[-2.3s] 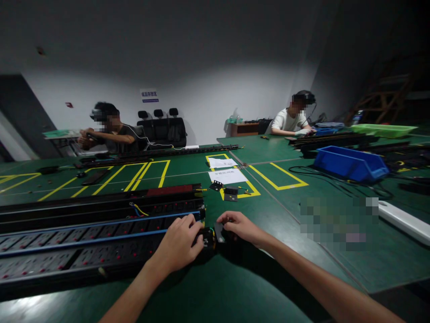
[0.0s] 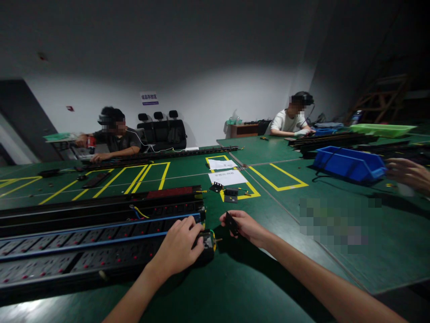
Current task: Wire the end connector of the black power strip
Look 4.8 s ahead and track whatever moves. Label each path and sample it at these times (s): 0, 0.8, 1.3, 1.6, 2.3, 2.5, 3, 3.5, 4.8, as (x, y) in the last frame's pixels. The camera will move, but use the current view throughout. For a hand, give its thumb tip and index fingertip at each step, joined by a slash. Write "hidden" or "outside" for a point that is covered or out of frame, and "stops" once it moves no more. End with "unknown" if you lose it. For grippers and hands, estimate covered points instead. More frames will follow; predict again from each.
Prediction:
small black end cap bracket: (232, 224) (231, 225) (231, 226) (230, 228) (230, 233) (230, 233) (230, 234) (223, 232) (231, 215)
right hand: (225, 220)/(221, 221) (225, 222)/(221, 222) (225, 223)/(221, 223) (226, 225)/(221, 224) (229, 229)/(220, 226) (228, 229)/(220, 226) (228, 229)/(220, 227) (227, 229)/(220, 227) (230, 211)/(232, 212)

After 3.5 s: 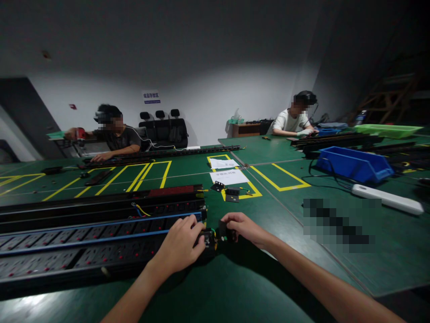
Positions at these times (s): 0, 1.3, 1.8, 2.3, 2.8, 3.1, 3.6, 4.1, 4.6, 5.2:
small black end cap bracket: (224, 231) (233, 214) (237, 214) (234, 215) (233, 216) (231, 217) (229, 220) (228, 222) (226, 224) (226, 226)
right hand: (228, 228)/(221, 226) (231, 210)/(233, 211) (232, 208)/(236, 212) (233, 208)/(237, 212) (231, 208)/(236, 213) (231, 208)/(234, 213) (230, 212)/(230, 214) (229, 214)/(228, 215) (227, 215)/(226, 217) (227, 217)/(225, 219)

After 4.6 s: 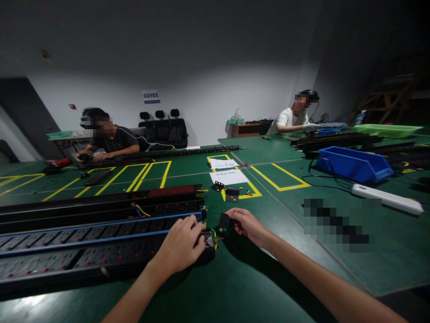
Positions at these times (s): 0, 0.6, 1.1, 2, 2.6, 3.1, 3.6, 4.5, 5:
small black end cap bracket: (226, 224) (226, 226) (226, 226) (225, 227) (225, 229) (225, 229) (224, 230) (224, 232) (223, 233)
right hand: (228, 215)/(226, 217) (227, 217)/(225, 219) (226, 217)/(225, 219) (227, 218)/(225, 220) (226, 220)/(224, 222) (225, 220)/(223, 222) (225, 221)/(223, 223) (225, 223)/(223, 225) (224, 224)/(223, 227)

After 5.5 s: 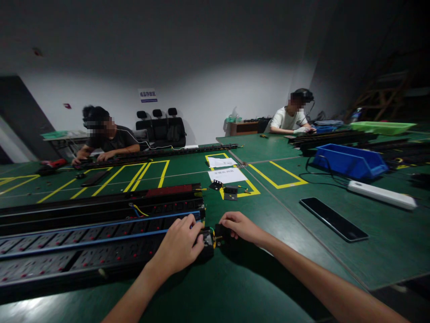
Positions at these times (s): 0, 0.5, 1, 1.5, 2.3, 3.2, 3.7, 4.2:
small black end cap bracket: (222, 231) (225, 225) (234, 221) (227, 227) (235, 216) stops
left hand: (200, 236)/(203, 231) (200, 236)/(203, 231) (202, 236)/(204, 233) (221, 250)/(211, 240) (217, 246)/(211, 241) stops
right hand: (222, 223)/(221, 227) (223, 215)/(227, 220) (225, 213)/(228, 217) (221, 216)/(222, 220) (228, 211)/(228, 212) (230, 211)/(231, 211) (229, 211)/(229, 211) (228, 211)/(227, 211)

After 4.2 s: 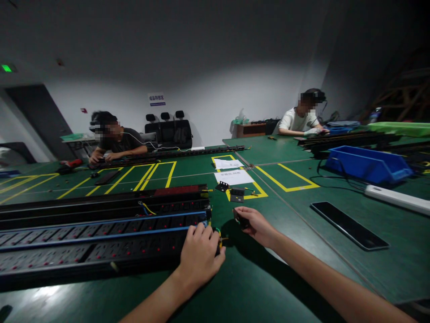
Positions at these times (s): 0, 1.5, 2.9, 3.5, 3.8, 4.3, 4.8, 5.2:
small black end cap bracket: (241, 219) (230, 231) (230, 231) (228, 234) stops
right hand: (235, 212)/(234, 212) (227, 220)/(227, 223) (224, 241)/(225, 226) (228, 235)/(238, 243) (229, 235)/(236, 244) (226, 235)/(233, 240) (224, 236)/(217, 226) (222, 238)/(216, 223)

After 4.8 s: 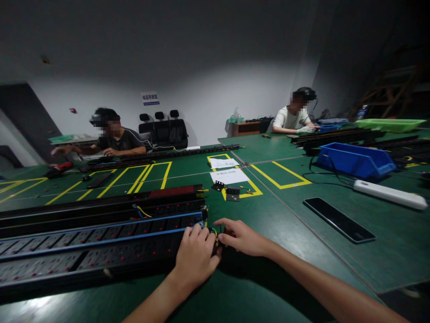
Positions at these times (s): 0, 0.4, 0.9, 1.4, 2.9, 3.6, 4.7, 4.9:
right hand: (220, 237)/(213, 227) (218, 239)/(212, 223) (228, 236)/(222, 228) (227, 243)/(225, 244) (222, 240)/(225, 244) stops

